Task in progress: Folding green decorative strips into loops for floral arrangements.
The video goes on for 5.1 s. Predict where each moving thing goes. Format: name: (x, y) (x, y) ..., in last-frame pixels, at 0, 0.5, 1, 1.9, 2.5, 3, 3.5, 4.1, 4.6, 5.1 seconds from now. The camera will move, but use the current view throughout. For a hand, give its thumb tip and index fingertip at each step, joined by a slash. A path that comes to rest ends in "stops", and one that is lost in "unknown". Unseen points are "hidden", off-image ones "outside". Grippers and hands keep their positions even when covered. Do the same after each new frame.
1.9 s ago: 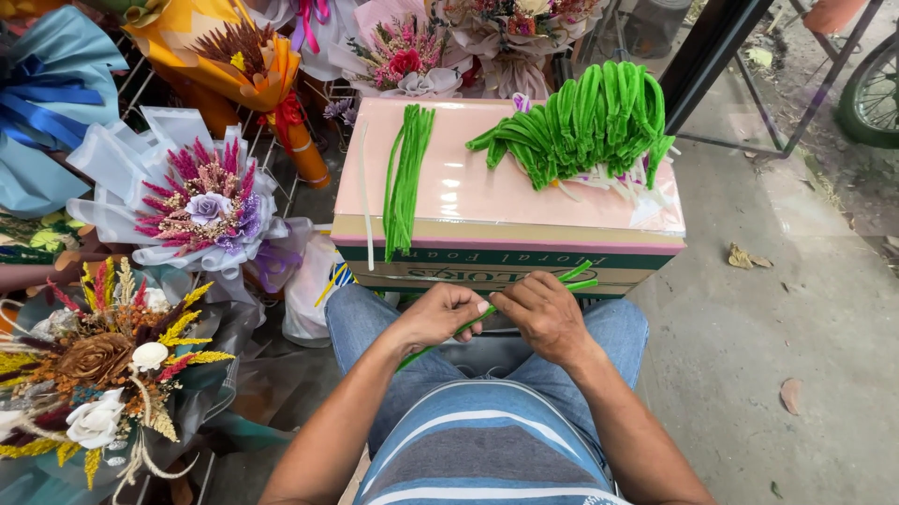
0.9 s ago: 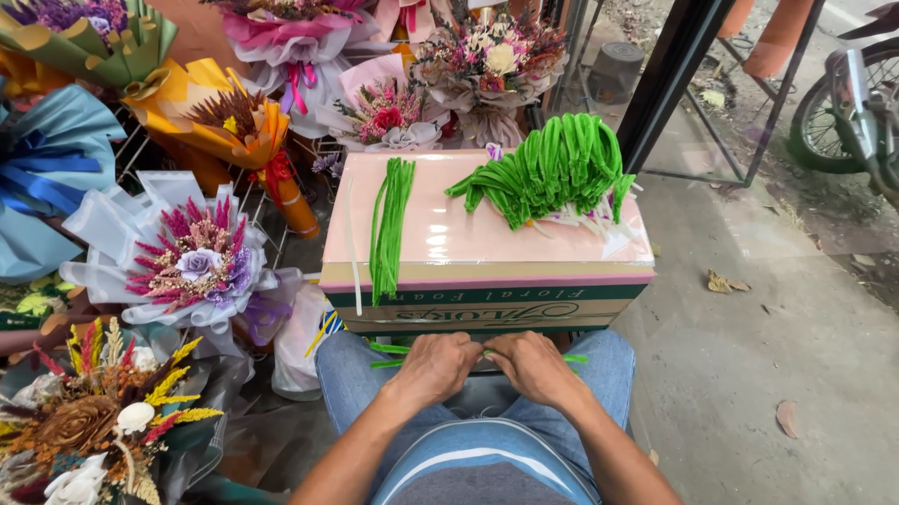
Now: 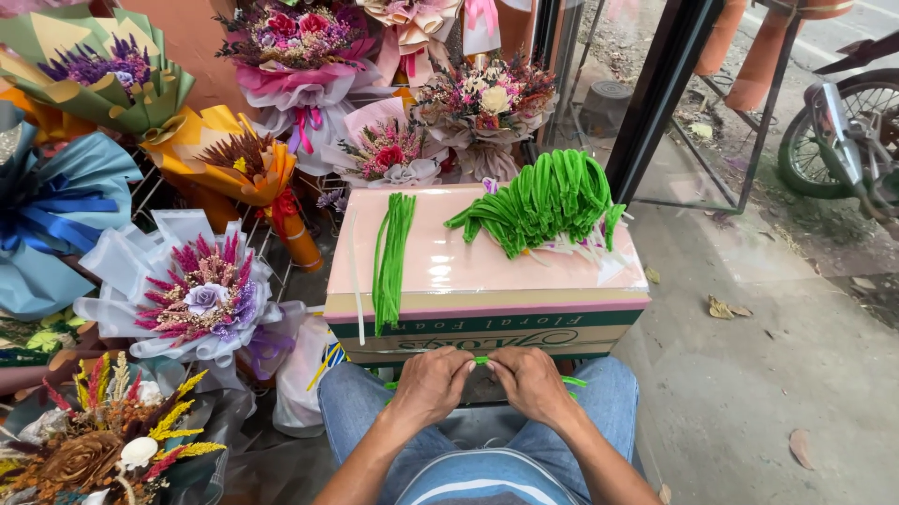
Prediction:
green pipe cleaner: (480, 361) (482, 355) (493, 328) (474, 321) (458, 298) (471, 318) (479, 321) (469, 289) (473, 329) (476, 331)
green pipe cleaner: (480, 361) (482, 355) (478, 302) (473, 321) (452, 298) (463, 328) (476, 331) (457, 327) (467, 342) (471, 347)
left hand: (471, 364)/(473, 364) (473, 358)/(473, 362) (477, 318)/(486, 326) (472, 320)/(474, 336) (457, 310)/(461, 321) (451, 299)/(450, 301) (451, 318)/(455, 320) (430, 302)/(434, 304) (463, 329)/(469, 327) (466, 334)/(470, 334)
right hand: (489, 362)/(493, 374) (493, 357)/(494, 376) (491, 292)/(478, 292) (481, 283)/(471, 283) (468, 314)/(455, 313) (485, 345)/(478, 363) (509, 333)/(506, 355) (568, 310)/(563, 302) (480, 329)/(470, 325) (484, 328)/(478, 330)

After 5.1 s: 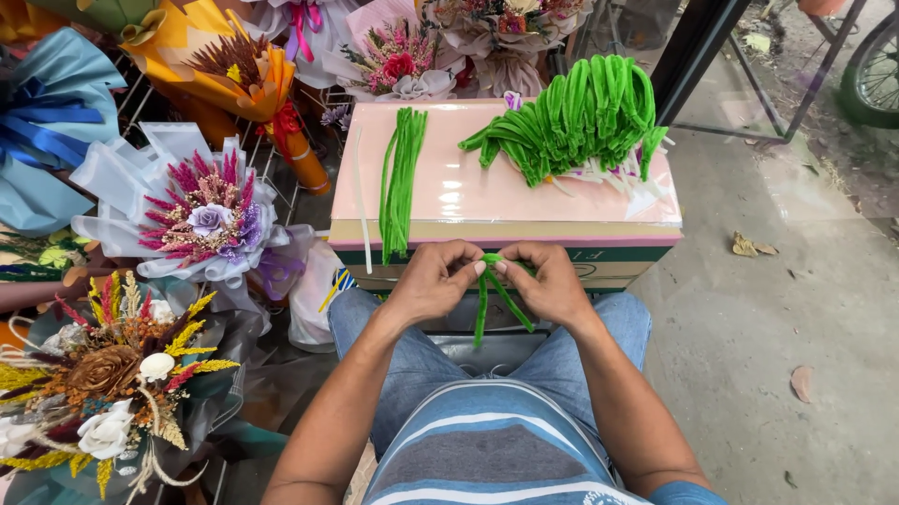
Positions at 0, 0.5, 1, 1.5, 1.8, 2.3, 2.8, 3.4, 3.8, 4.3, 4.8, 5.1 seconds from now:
green pipe cleaner: (492, 264) (491, 252) (495, 247) (481, 253) (482, 264) (482, 284) (483, 307) (485, 306) (484, 269) (484, 261) (515, 264) (527, 281)
green pipe cleaner: (485, 281) (483, 264) (495, 247) (481, 253) (482, 264) (482, 284) (483, 307) (485, 306) (484, 269) (474, 253) (494, 265) (481, 267)
left hand: (480, 266)/(484, 267) (481, 250)/(483, 254) (488, 239)/(487, 240) (480, 255)/(480, 251) (485, 279)/(478, 287) (495, 323)/(477, 329) (444, 286)/(420, 305) (442, 279)/(424, 312) (434, 255)/(449, 271) (476, 270)/(481, 269) (493, 286)/(492, 283) (487, 269)/(488, 267)
right hand: (500, 261)/(493, 263) (495, 252)/(487, 253) (494, 261)/(491, 219) (487, 266)/(482, 247) (493, 286)/(501, 297) (493, 330)/(514, 338) (518, 315)/(526, 343) (526, 316)/(531, 343) (520, 297)/(512, 318) (484, 311)/(490, 339) (508, 269)/(498, 267) (519, 247)/(505, 245)

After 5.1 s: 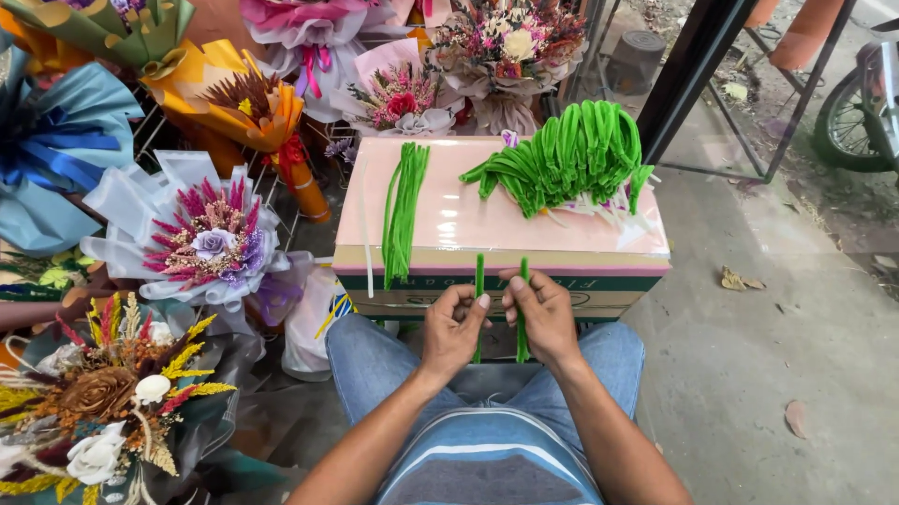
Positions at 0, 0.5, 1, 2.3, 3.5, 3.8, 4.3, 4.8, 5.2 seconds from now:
green pipe cleaner: (523, 309) (510, 308) (535, 294) (514, 306) (489, 307) (492, 301) (512, 344) (505, 314) (520, 304)
green pipe cleaner: (479, 295) (482, 314) (478, 315) (494, 300) (481, 307) (481, 303) (512, 344) (491, 321) (510, 305)
left hand: (484, 297)/(486, 295) (504, 321)/(506, 317) (491, 317)/(492, 312) (477, 311)/(479, 319) (480, 297)/(487, 305) (480, 309)/(485, 316) (496, 339)/(490, 347) (492, 336)/(490, 321) (483, 332)/(492, 345)
right hand: (515, 277)/(501, 274) (513, 282)/(506, 276) (525, 297)/(512, 293) (514, 311)/(505, 295) (487, 337)/(474, 334) (495, 331)/(480, 320) (489, 334)/(487, 338) (555, 302)/(540, 284) (599, 283)/(577, 257)

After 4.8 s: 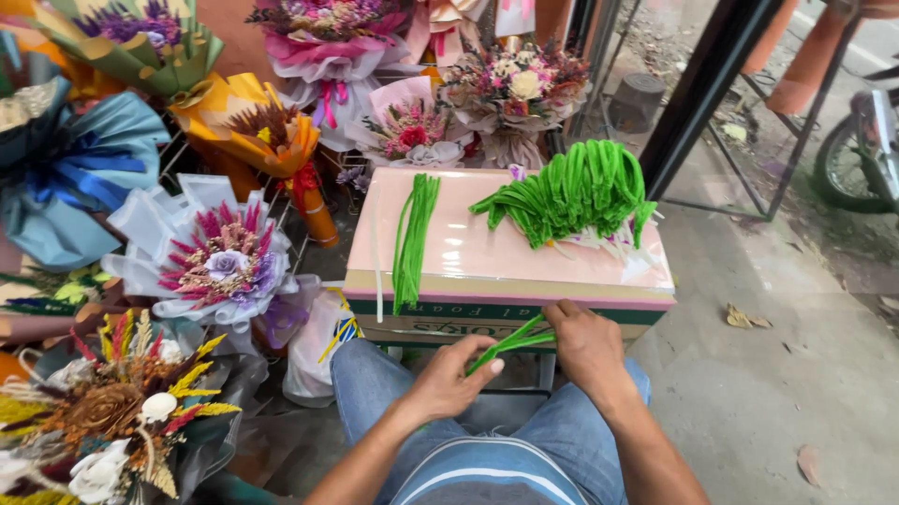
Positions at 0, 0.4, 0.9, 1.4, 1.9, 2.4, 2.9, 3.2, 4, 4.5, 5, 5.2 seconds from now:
green pipe cleaner: (513, 341) (527, 332) (527, 321) (529, 309) (519, 319) (512, 319) (514, 333) (518, 345) (511, 326) (510, 330) (531, 341) (539, 334)
green pipe cleaner: (499, 348) (517, 333) (490, 380) (514, 332) (510, 331) (502, 329) (469, 308) (502, 347) (503, 347) (505, 347) (464, 322) (383, 337)
left hand: (500, 362)/(498, 348) (491, 359)/(499, 372) (509, 345)/(518, 363) (510, 346)/(513, 343) (506, 345)/(509, 341) (500, 339)/(503, 335) (478, 325)/(481, 340) (513, 362)/(503, 369) (496, 336)/(498, 339) (493, 333)/(494, 333) (438, 299)/(445, 297) (356, 283)/(357, 275)
right hand: (561, 331)/(547, 313) (605, 314)/(584, 287) (505, 328)/(496, 333) (513, 311)/(507, 324) (530, 299)/(514, 309) (510, 320)/(508, 327) (508, 333)/(493, 338) (533, 319)/(521, 319) (517, 323)/(511, 308) (510, 327)/(508, 321) (509, 354)/(506, 352) (532, 333)/(531, 337)

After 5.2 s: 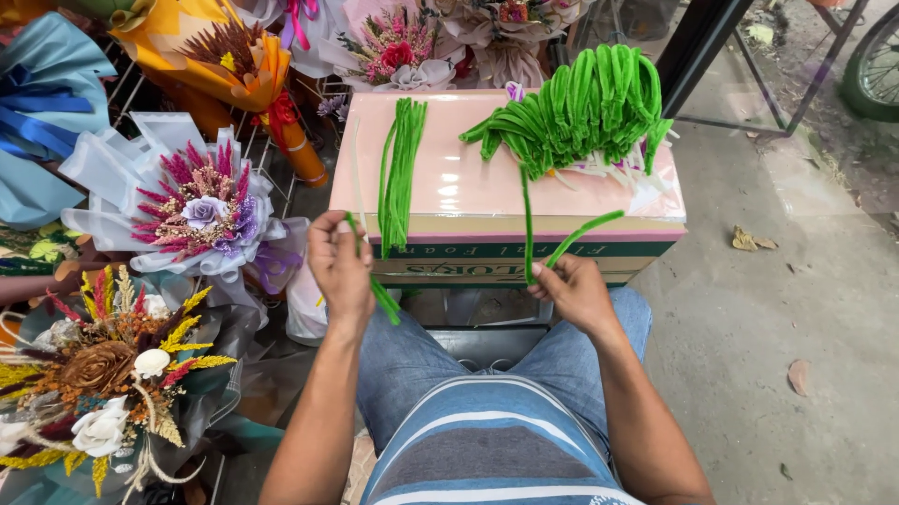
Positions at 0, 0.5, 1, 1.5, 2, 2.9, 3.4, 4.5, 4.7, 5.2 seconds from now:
green pipe cleaner: (541, 269) (527, 260) (528, 275) (527, 271) (523, 269) (526, 265) (543, 278) (508, 289) (503, 289) (514, 245)
green pipe cleaner: (374, 281) (475, 279) (487, 282) (501, 285) (489, 284) (485, 295) (495, 316) (413, 299) (407, 295) (477, 291)
left hand: (339, 223)/(339, 215) (502, 267)/(496, 262) (507, 292)/(513, 277) (518, 290)/(516, 274) (520, 281)/(503, 272) (506, 281)/(515, 277) (511, 314)/(521, 315) (500, 293)/(511, 285) (494, 285)/(505, 281) (503, 289)/(506, 290)
right hand: (533, 268)/(532, 273) (511, 260)/(506, 269) (516, 271)/(517, 293) (517, 264)/(519, 288) (522, 260)/(517, 278) (544, 245)/(530, 248) (577, 223)/(558, 241) (512, 287)/(509, 272) (508, 285)/(505, 274) (539, 238)/(529, 236)

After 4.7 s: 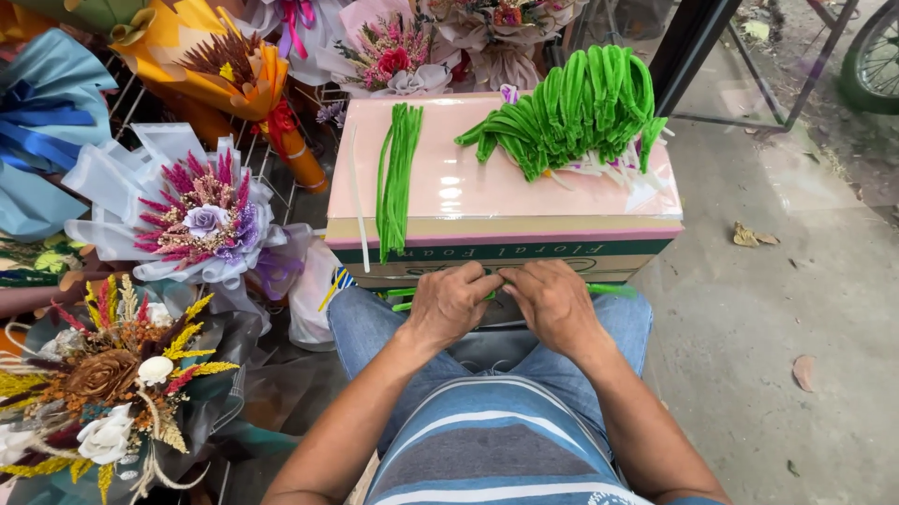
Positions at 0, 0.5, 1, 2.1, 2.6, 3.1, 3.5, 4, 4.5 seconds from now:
green pipe cleaner: (499, 290) (509, 246) (498, 249) (462, 219) (464, 219) (459, 217) (461, 219) (479, 251) (505, 258)
green pipe cleaner: (403, 299) (474, 292) (488, 296) (451, 318) (462, 323) (469, 328) (464, 328) (398, 290) (415, 306)
left hand: (490, 287)/(500, 282) (500, 290)/(503, 291) (509, 292)/(512, 300) (481, 257)/(482, 269) (482, 256)/(484, 264) (477, 251)/(481, 260) (483, 256)/(486, 267) (448, 237)/(447, 231) (460, 261)/(459, 257)
right hand: (504, 286)/(501, 275) (534, 238)/(524, 237) (506, 226)/(496, 223) (499, 266)/(495, 263) (490, 268)/(489, 264) (481, 281)/(472, 281) (491, 282)/(484, 288) (523, 290)/(519, 300) (560, 271)/(557, 283)

